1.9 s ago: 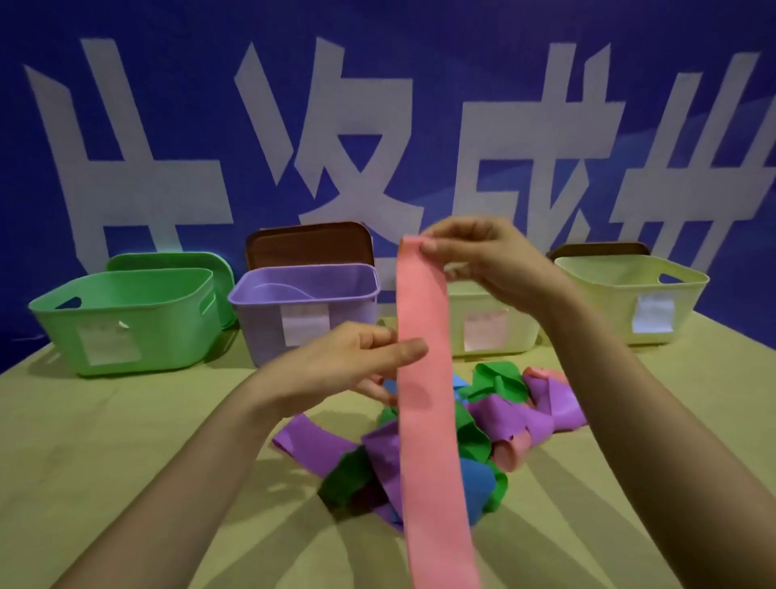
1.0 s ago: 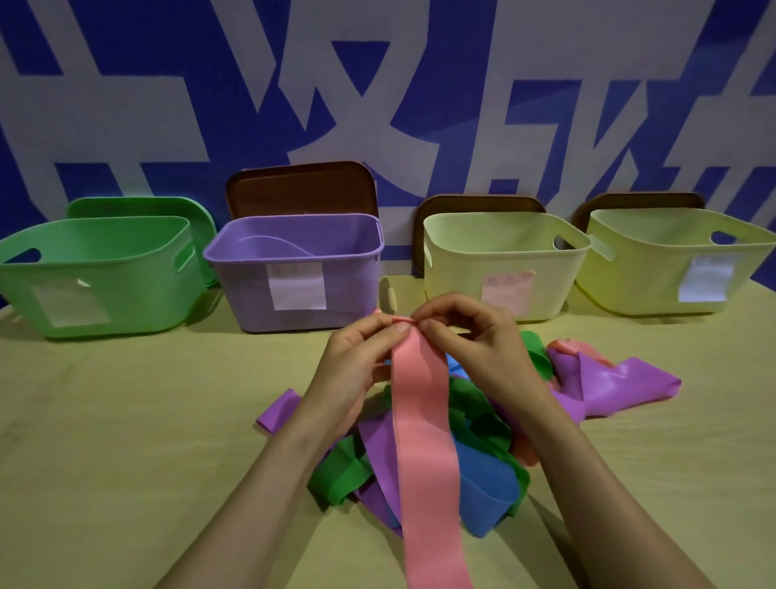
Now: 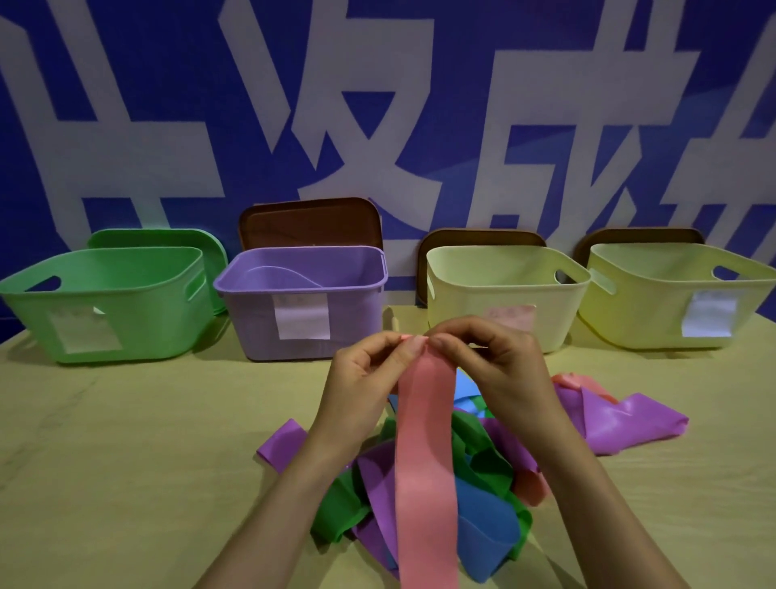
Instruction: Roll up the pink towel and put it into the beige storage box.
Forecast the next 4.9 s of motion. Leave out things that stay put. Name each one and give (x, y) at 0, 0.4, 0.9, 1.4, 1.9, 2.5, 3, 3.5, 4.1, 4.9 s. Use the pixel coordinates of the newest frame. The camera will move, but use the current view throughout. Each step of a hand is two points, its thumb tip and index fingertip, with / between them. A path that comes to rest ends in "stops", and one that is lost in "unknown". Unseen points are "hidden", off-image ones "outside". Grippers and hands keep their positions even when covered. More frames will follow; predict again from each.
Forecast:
left hand: (420, 342)/(430, 340) (426, 362)/(430, 348) (416, 355)/(423, 341) (427, 364)/(434, 346) (419, 356)/(428, 346) (426, 361)/(433, 349) (420, 363)/(425, 348) (420, 356)/(431, 350) (429, 369)/(434, 349) (422, 366)/(423, 348)
right hand: (432, 339)/(424, 336) (427, 357)/(426, 343) (432, 353)/(421, 342) (437, 366)/(432, 344) (436, 353)/(426, 348) (435, 366)/(431, 345) (430, 357)/(424, 353) (432, 369)/(428, 348) (441, 360)/(438, 344) (431, 363)/(426, 353)

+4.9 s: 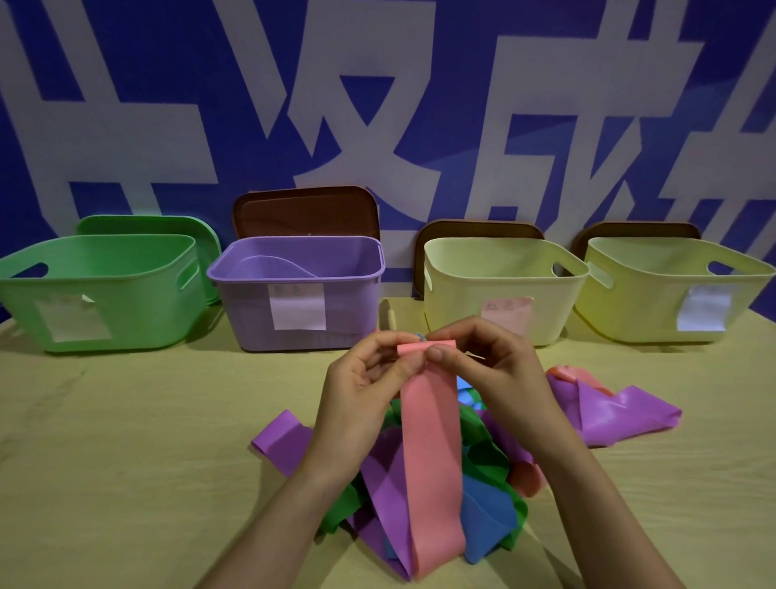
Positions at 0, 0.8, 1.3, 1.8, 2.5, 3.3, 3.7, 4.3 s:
pink towel strip: (432, 452) (430, 438) (433, 421) (428, 414) (432, 399) (424, 387) (429, 384) (428, 367)
right hand: (431, 353)/(425, 343) (435, 353)/(428, 345) (438, 357)/(441, 336) (438, 350)/(429, 342) (439, 355)/(436, 336) (437, 353)/(424, 343) stops

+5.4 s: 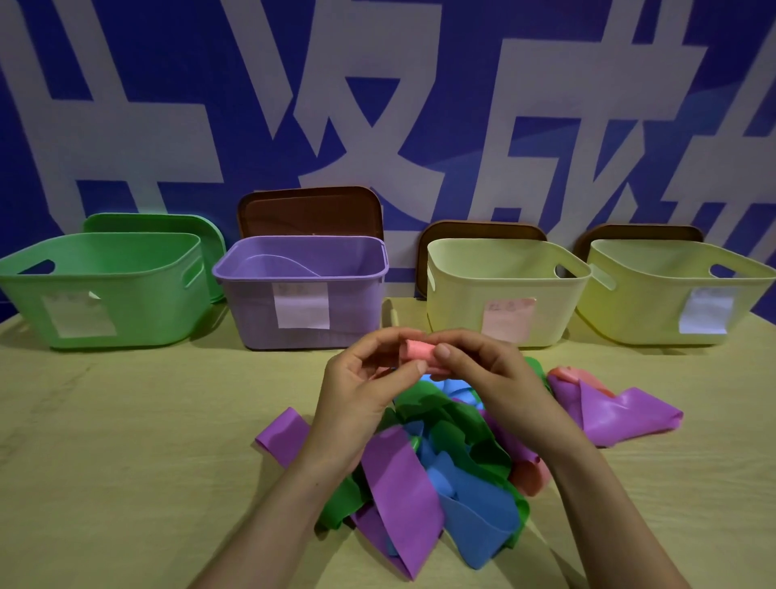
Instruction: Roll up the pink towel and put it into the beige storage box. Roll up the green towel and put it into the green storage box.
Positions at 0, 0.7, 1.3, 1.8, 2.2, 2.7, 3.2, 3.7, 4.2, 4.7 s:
pink towel strip: (420, 353) (412, 350) (442, 197) (491, 194) (462, 262) (461, 281) (460, 284) (449, 289) (449, 289) hidden
left hand: (423, 366)/(421, 332) (411, 355)/(388, 298) (430, 245)/(434, 228) (449, 226)/(450, 233) (460, 238)/(455, 264) (456, 262)/(461, 278) (455, 268)/(460, 288) (465, 198)/(469, 224) (441, 332)/(442, 320) (413, 403)/(417, 386)
right hand: (438, 351)/(416, 342) (414, 360)/(416, 338) (441, 227)/(447, 201) (487, 216)/(486, 210) (454, 276)/(461, 276) (449, 293)/(455, 287) (448, 296)/(452, 292) (491, 202)/(487, 213) (484, 318)/(475, 308) (452, 413)/(452, 407)

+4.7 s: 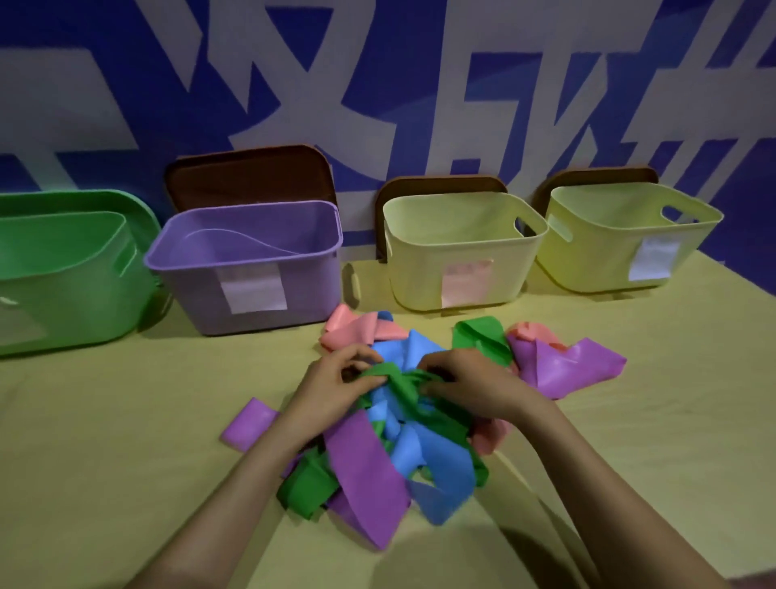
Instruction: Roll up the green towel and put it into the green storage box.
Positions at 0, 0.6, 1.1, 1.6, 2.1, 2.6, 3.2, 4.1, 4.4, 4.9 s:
green towel strip: (410, 391) (404, 266) (382, 286) (369, 285) (416, 325) (367, 333) (394, 320) (364, 315) (327, 292) (360, 295)
blue towel strip: (406, 353) (349, 288) (341, 313) (351, 295) (370, 312) (349, 317) (364, 307) (358, 312) (350, 323) (372, 339)
left hand: (379, 379)/(381, 365) (330, 222)/(338, 222) (354, 214)/(364, 219) (336, 219)/(342, 216) (313, 317)/(330, 298) (337, 272)/(332, 251) (319, 265)/(331, 252) (339, 275)/(350, 276) (343, 281)/(362, 281) (328, 288)/(350, 293)
right hand: (417, 387)/(417, 379) (443, 189)/(440, 208) (381, 220)/(380, 226) (367, 297)/(392, 279) (398, 261)/(407, 269) (358, 310)/(360, 298) (353, 266)/(370, 271) (358, 276)/(380, 273) (355, 296)/(349, 297) (382, 272)/(387, 273)

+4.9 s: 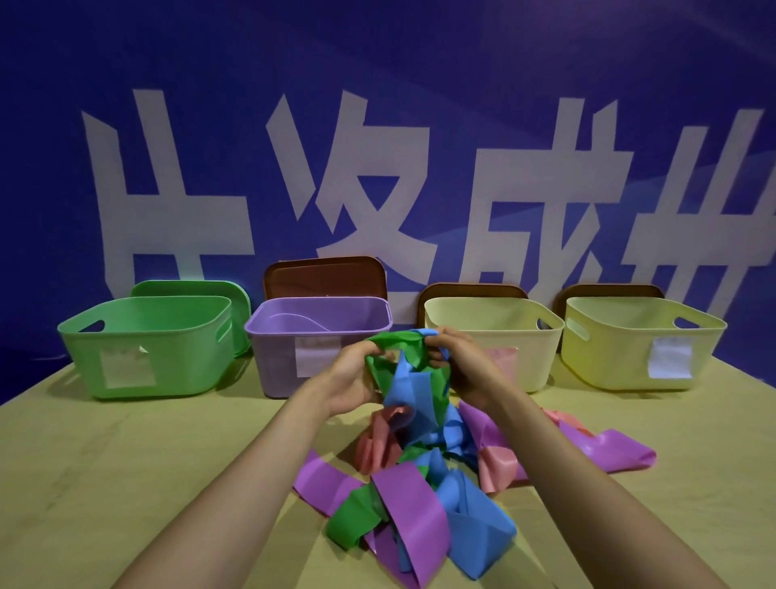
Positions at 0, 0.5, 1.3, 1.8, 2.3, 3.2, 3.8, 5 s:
green towel strip: (406, 358) (413, 351) (423, 368) (408, 349) (433, 261) (477, 378) (456, 372) (445, 333)
blue towel strip: (413, 395) (401, 396) (399, 374) (402, 416) (429, 380) (426, 425) (390, 438) (390, 438)
left hand: (381, 352)/(398, 356) (379, 346)/(397, 341) (400, 324)/(395, 337) (398, 263)/(410, 275) (398, 251)/(392, 254) (433, 393)/(440, 389) (448, 340)/(440, 349) (440, 210)/(434, 210)
right hand: (424, 341)/(429, 339) (422, 345)/(412, 352) (441, 344)/(440, 350) (431, 342)/(423, 320) (480, 262)/(469, 268) (469, 306)/(462, 314) (443, 306)/(445, 305) (457, 216)/(448, 208)

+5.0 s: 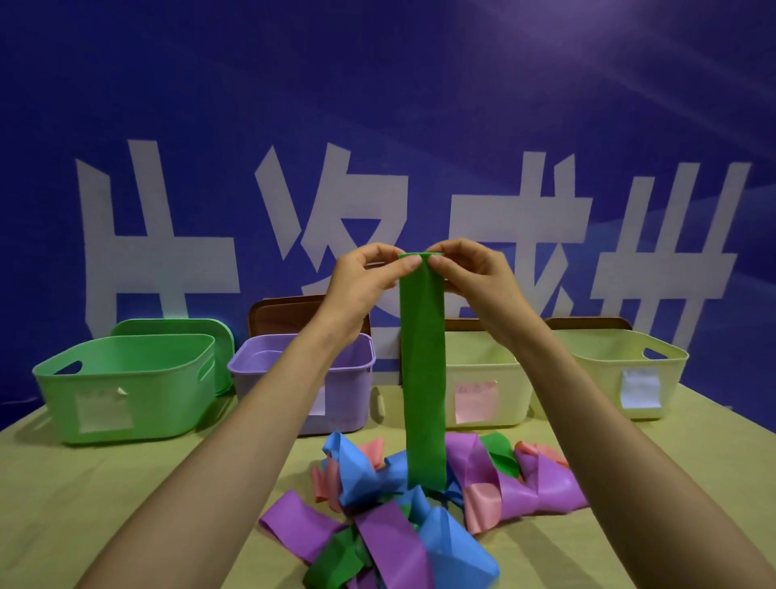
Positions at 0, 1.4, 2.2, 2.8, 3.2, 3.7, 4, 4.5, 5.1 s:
green towel strip: (423, 370) (415, 577) (411, 543) (410, 535) stops
left hand: (415, 256)/(410, 256) (405, 441)/(394, 429) (398, 431)/(403, 425) (403, 428)/(411, 427) (403, 428)/(407, 423) (398, 431)/(403, 423) (398, 439)/(403, 424) (400, 435)/(402, 430) (406, 440)/(407, 434)
right hand: (431, 262)/(423, 255) (400, 443)/(397, 440) (416, 429)/(407, 419) (418, 426)/(407, 422) (419, 425)/(409, 425) (415, 433)/(407, 425) (414, 440)/(409, 429) (411, 442)/(408, 429) (414, 435)/(408, 429)

